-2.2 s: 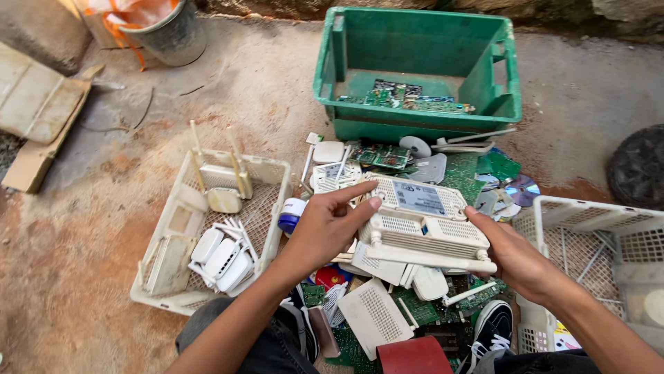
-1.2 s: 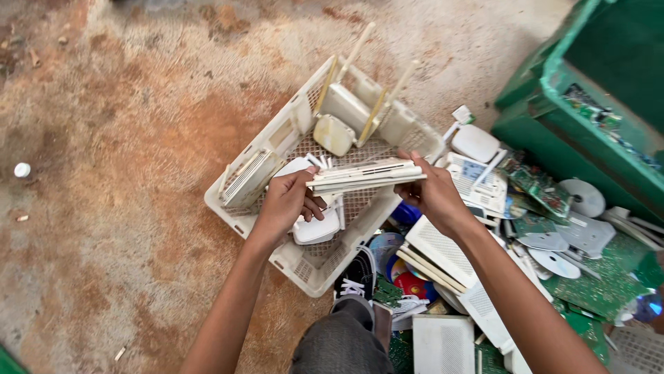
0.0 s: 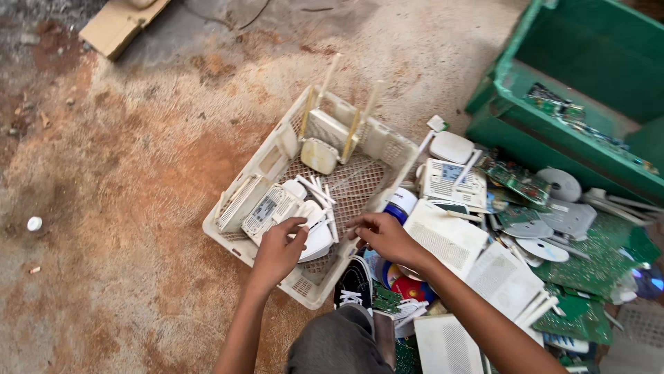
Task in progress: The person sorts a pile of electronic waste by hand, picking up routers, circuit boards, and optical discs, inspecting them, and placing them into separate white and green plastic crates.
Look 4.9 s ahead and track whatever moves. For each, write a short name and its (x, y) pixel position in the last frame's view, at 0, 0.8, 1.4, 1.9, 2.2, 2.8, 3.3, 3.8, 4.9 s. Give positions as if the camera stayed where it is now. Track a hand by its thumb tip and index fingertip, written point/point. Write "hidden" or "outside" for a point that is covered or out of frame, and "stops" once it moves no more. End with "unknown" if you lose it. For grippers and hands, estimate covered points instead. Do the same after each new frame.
cream perforated router with two antennas: (444, 239) (444, 239) (445, 242) (438, 245) (489, 252) outside outside outside outside
left hand: (305, 229)/(307, 220) (519, 307)/(508, 297) (424, 230)/(407, 223) (412, 226)/(391, 213) (458, 214)/(438, 207) outside outside/(661, 365) outside outside
right hand: (358, 231)/(345, 225) (568, 321)/(551, 309) (482, 249)/(481, 234) (473, 240)/(472, 233) (535, 257)/(532, 246) outside outside outside outside

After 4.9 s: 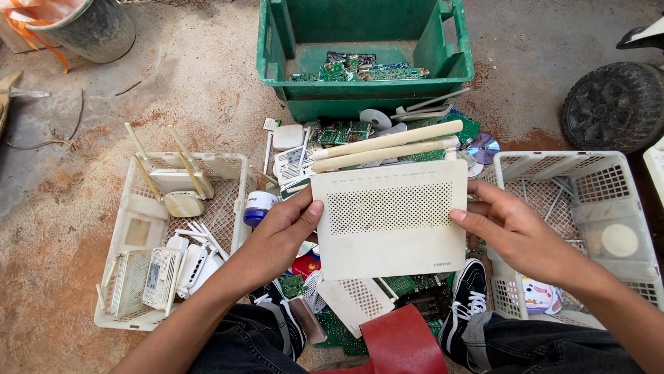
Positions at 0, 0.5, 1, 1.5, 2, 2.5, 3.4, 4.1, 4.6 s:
cream perforated router with two antennas: (390, 219) (397, 222) (393, 220) (395, 219) (397, 216) (396, 218) (383, 217) (391, 220) (401, 204)
left hand: (323, 205)/(346, 194) (330, 206)/(352, 194) (327, 208)/(344, 207) (329, 209)/(344, 201) (331, 208)/(343, 190) (328, 207)/(343, 195) (321, 215)/(325, 184) (322, 205)/(305, 157) (309, 187)/(321, 222)
right hand: (453, 217)/(434, 182) (460, 225)/(442, 193) (457, 221)/(438, 192) (457, 214)/(437, 187) (459, 213)/(437, 186) (461, 223)/(452, 182) (441, 256)/(437, 213) (465, 213)/(445, 176) (453, 234)/(434, 217)

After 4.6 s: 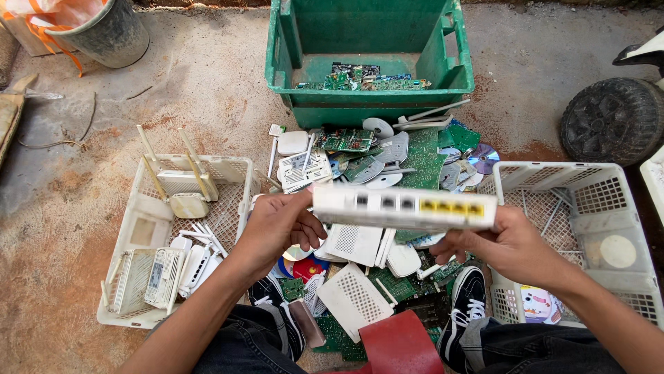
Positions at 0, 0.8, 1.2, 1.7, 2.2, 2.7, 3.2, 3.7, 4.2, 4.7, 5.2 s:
cream perforated router with two antennas: (403, 208) (396, 200) (391, 208) (390, 205) (393, 196) (390, 205) (394, 200) (377, 202) (291, 182) (205, 201) (223, 209)
left hand: (315, 189)/(325, 223) (320, 205)/(330, 217) (328, 213)/(329, 200) (325, 211)/(324, 195) (321, 200)/(331, 188) (326, 205)/(324, 180) (347, 233)/(328, 182) (322, 219)/(321, 186) (249, 219)/(246, 187) (183, 227)/(175, 218) (223, 237)/(216, 229)
right hand: (452, 238)/(435, 221) (455, 203)/(466, 242) (445, 216)/(455, 245) (469, 188)/(455, 242) (472, 181)/(468, 223) (447, 204)/(434, 186) (446, 203)/(454, 179) (434, 218)/(427, 189) (332, 176)/(322, 145) (230, 177)/(219, 158) (210, 172)/(228, 177)

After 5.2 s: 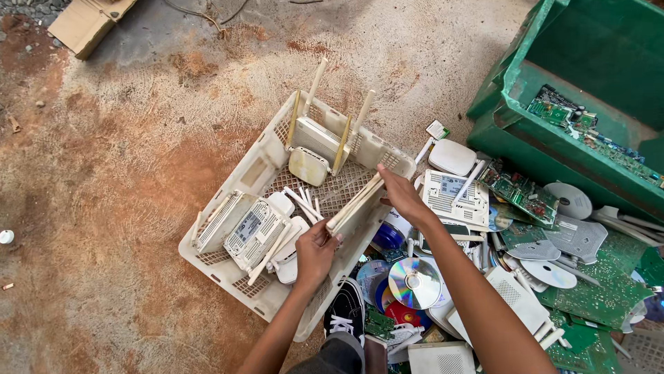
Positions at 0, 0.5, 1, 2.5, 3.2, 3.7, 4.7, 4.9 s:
cream perforated router with two antennas: (358, 206) (358, 225) (368, 223) (368, 232) stops
plastic jar with white label: (397, 224) (397, 224) (397, 224) (397, 224) (401, 221) (417, 236) outside hidden
blue screw-on jar lid: (388, 237) (388, 237) (388, 237) (388, 237) (392, 237) (399, 241) outside hidden
left hand: (342, 237)/(336, 220) (343, 255)/(342, 237) (356, 251)/(366, 238) (445, 270)/(441, 262) (404, 236)/(373, 240) (424, 241)/(386, 233) unknown
right hand: (377, 164)/(379, 170) (371, 199)/(372, 193) (399, 217)/(395, 200) (581, 372)/(566, 354) (401, 232)/(403, 206) (424, 252)/(424, 233) outside outside

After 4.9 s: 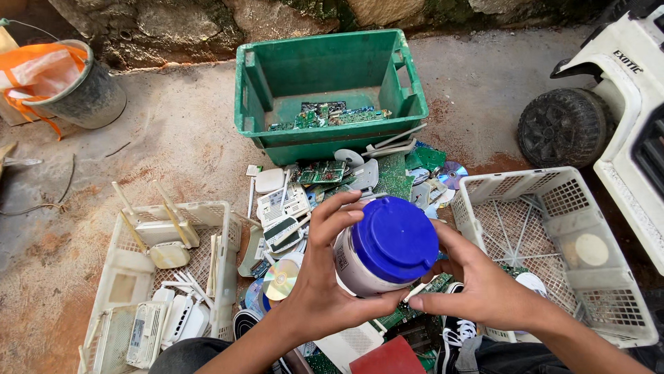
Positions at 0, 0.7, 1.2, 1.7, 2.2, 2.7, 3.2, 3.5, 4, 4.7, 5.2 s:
plastic jar with white label: (373, 260) (338, 245) (340, 236) (338, 252) (353, 269) (337, 305) (344, 276) (338, 274) (323, 315) (337, 287) (336, 287)
blue screw-on jar lid: (395, 238) (349, 206) (343, 197) (348, 243) (365, 266) (366, 306) (367, 273) (359, 271) (352, 315) (365, 276) (363, 276)
left hand: (405, 291)/(362, 216) (305, 215)/(326, 206) (309, 211)/(326, 213) (362, 283)/(315, 197) (369, 299)/(349, 228) (341, 350)/(364, 263) (363, 321)/(352, 241) (364, 305)/(346, 233) (316, 354)/(351, 291) (332, 327)/(355, 251) (331, 333)/(353, 246)
right hand: (407, 300)/(402, 219) (381, 270)/(389, 231) (381, 258)/(381, 225) (375, 273)/(371, 209) (351, 312)/(367, 222) (400, 329)/(344, 273) (388, 315)/(343, 263) (349, 318)/(344, 228) (366, 333)/(340, 347) (386, 316)/(350, 266) (381, 317)/(346, 261)

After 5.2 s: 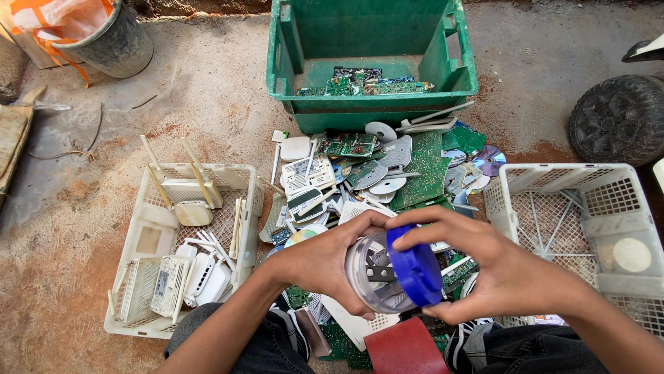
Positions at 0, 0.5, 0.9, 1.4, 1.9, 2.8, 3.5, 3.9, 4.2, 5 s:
plastic jar with white label: (381, 272) (371, 278) (381, 238) (387, 243) (479, 218) (555, 241) (511, 204) stops
blue screw-on jar lid: (416, 266) (407, 271) (409, 233) (410, 239) (497, 217) (565, 235) (516, 198) stops
left hand: (369, 318)/(397, 230) (387, 311)/(404, 245) (401, 283)/(382, 178) (405, 287)/(389, 180) (482, 247)/(480, 170) (529, 257)/(550, 215) (514, 228)/(514, 215) (514, 217)/(510, 212) (436, 231)/(431, 228) (333, 242)/(345, 222)
right hand: (424, 308)/(395, 246) (411, 318)/(385, 232) (413, 256)/(414, 188) (406, 285)/(395, 207) (510, 199)/(525, 260) (560, 227)/(577, 239) (511, 215)/(530, 192) (522, 230)/(517, 219) (475, 243)/(472, 239) (430, 246)/(433, 246)

